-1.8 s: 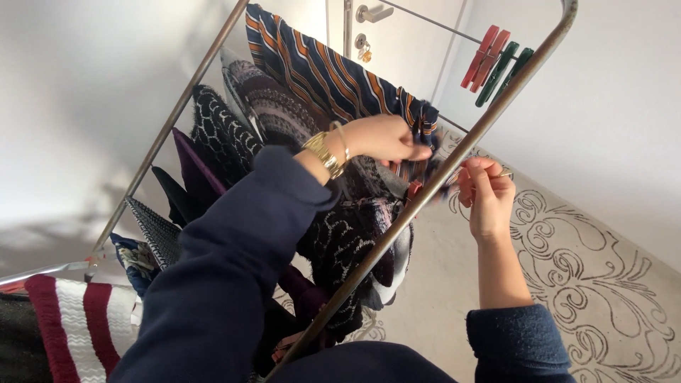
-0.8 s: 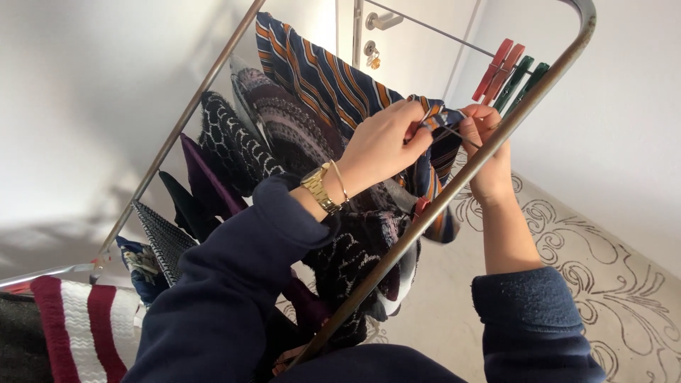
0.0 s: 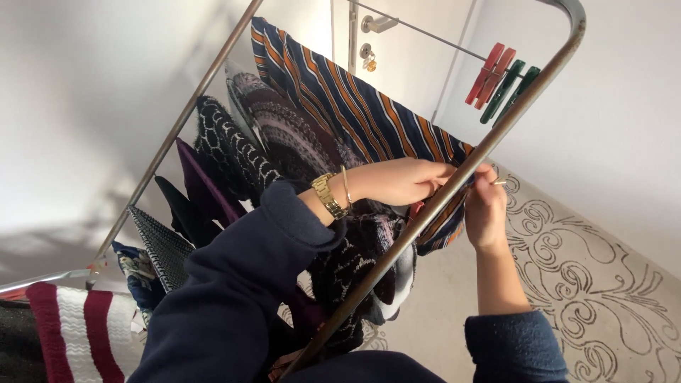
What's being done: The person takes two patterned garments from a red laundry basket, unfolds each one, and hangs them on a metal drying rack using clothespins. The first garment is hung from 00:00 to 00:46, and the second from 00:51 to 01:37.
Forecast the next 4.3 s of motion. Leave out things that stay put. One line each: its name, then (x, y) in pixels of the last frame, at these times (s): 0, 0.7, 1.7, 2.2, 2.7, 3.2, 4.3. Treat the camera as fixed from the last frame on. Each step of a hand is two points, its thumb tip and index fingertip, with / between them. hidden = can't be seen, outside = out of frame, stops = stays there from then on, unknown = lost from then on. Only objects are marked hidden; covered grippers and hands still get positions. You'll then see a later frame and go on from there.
navy and orange striped garment: (367, 117) (363, 115) (371, 133) (372, 136) (352, 132) (336, 121) (325, 101)
left hand: (432, 188)/(457, 189) (419, 194)/(444, 193) (276, 54)/(285, 60) (251, 18)/(248, 42) (209, 7)/(217, 11) (189, 30)/(198, 35) (225, 27)/outside
right hand: (483, 176)/(471, 172) (470, 212)/(479, 201) (545, 155)/(542, 152) (520, 150)/(502, 138) (406, 78)/(387, 62) (282, 20)/(286, 20) outside

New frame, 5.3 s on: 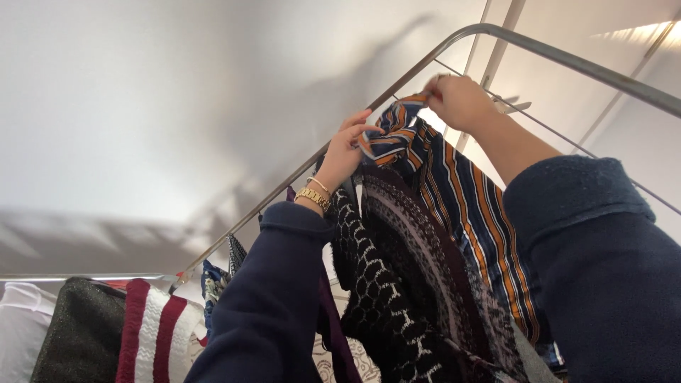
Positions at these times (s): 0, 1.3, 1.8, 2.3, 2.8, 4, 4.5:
navy and orange striped garment: (463, 213) (503, 253) (504, 254) (507, 258) (504, 254) (517, 227) (509, 255)
left hand: (369, 145)/(382, 128) (406, 144)/(407, 151) (413, 151)/(414, 137) (403, 142)/(406, 147) (407, 138)/(406, 141) (407, 52)/(395, 67) (409, 81)/(394, 88)
right hand: (428, 103)/(425, 96) (624, 350)/(602, 309) (621, 339)/(647, 314) (632, 318)/outside (642, 308)/outside outside (650, 304)/outside

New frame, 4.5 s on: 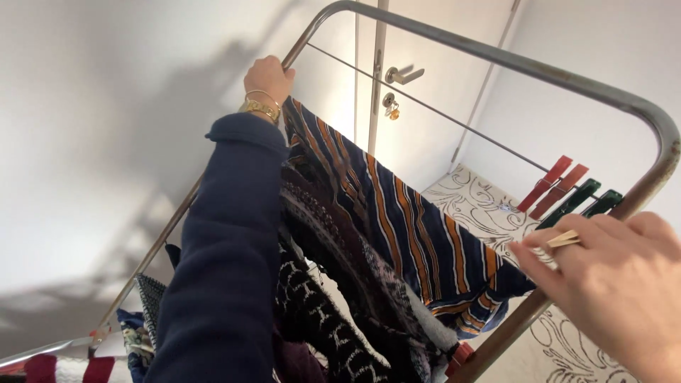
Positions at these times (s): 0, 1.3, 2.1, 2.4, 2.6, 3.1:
left hand: (294, 72)/(280, 82) (274, 100)/(274, 130) outside outside outside unknown
right hand: (507, 243)/(560, 266) (525, 278)/(529, 277) outside outside outside outside

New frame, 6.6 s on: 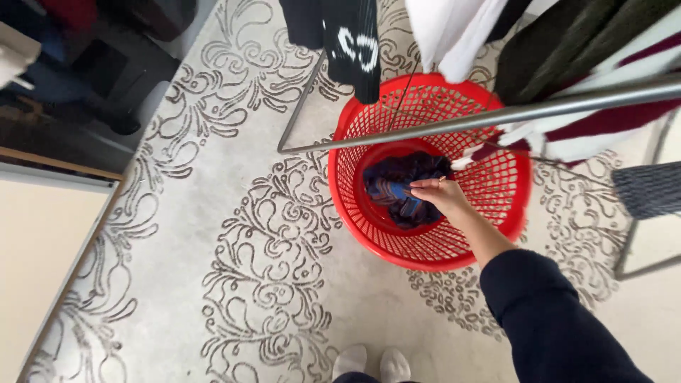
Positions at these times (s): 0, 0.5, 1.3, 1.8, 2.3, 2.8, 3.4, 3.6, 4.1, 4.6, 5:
blue and brown patterned blouse: (404, 188) (414, 242) hidden hidden hidden hidden hidden hidden hidden hidden hidden
right hand: (411, 194)/(412, 185) (461, 230)/(455, 215) unknown

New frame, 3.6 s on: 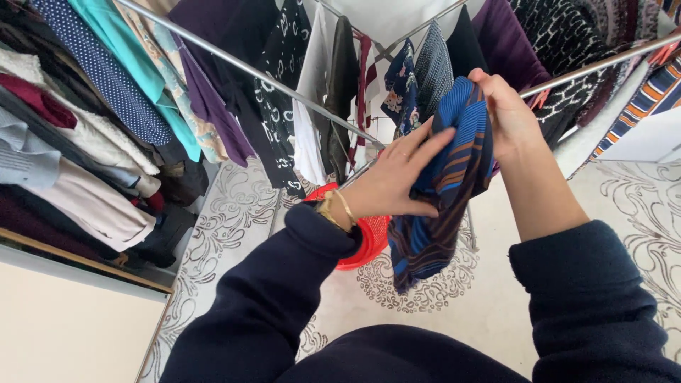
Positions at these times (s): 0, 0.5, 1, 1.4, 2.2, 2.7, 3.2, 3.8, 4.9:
blue and brown patterned blouse: (447, 181) (418, 182) (382, 146) (370, 144) (394, 184) (441, 170) (445, 175) (439, 196) (414, 238)
left hand: (438, 215)/(451, 132) (410, 86)/(428, 71) (403, 19)/(415, 22) (377, 30)/(388, 41) (416, 152)/(416, 132) (400, 154)/(413, 142) (415, 140)/(423, 126) (425, 118)/(430, 110) (409, 161)/(421, 154)
right hand: (471, 91)/(477, 82) (462, 120)/(454, 112) (404, 182)/(421, 144) (482, 113)/(494, 113) (448, 88)/(437, 84) (513, 63)/(508, 55) (549, 72)/(546, 75) (536, 109)/(542, 102) (433, 188)/(436, 170)

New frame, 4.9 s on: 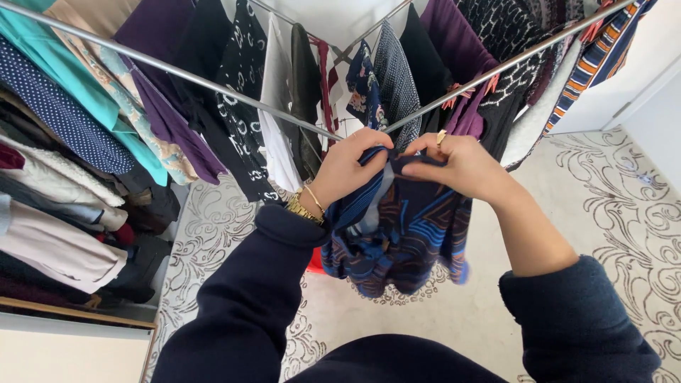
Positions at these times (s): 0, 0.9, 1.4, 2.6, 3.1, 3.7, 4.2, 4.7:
blue and brown patterned blouse: (399, 223) (443, 217) (440, 243) (571, 256) (586, 266) (593, 279) (579, 273) (554, 270)
left hand: (384, 150)/(394, 141) (373, 204)/(378, 199) (360, 152)/(349, 139) (467, 212)/(470, 196) (479, 215)/(502, 206) (511, 210)/(511, 206) (502, 200)/(498, 202) (445, 200)/(449, 193)
right hand: (410, 172)/(410, 156) (529, 128)/(532, 128) (520, 212)/(511, 207) outside outside outside outside outside

